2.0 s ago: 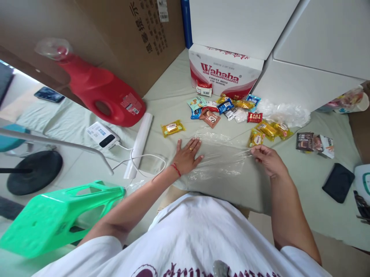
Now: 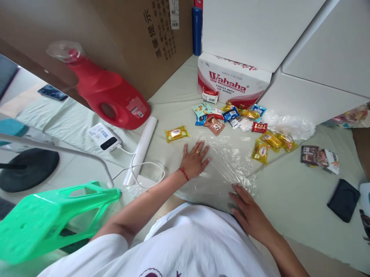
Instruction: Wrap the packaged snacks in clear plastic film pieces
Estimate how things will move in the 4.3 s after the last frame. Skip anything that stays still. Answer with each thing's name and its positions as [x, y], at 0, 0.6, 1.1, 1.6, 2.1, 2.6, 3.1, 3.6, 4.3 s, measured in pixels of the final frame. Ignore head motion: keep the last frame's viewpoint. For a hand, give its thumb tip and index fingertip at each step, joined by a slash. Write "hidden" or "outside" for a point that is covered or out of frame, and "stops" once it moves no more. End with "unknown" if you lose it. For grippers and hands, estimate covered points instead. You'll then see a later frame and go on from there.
brown snack packet: [215, 125] [218, 122] [223, 141] [229, 150] [220, 167] [226, 167] stops
small red snack packet: [260, 128] [260, 128] [260, 128] [260, 128] [260, 128] [257, 127] [261, 127] [259, 132] [238, 153]
right hand: [233, 209]/[227, 196] [222, 124]/[219, 119] [228, 141]/[232, 134] [233, 156]/[231, 152] [221, 171]/[217, 159] [261, 131]/[258, 127] [271, 133]/[268, 130] [266, 130]/[265, 127] [245, 155]/[240, 148]

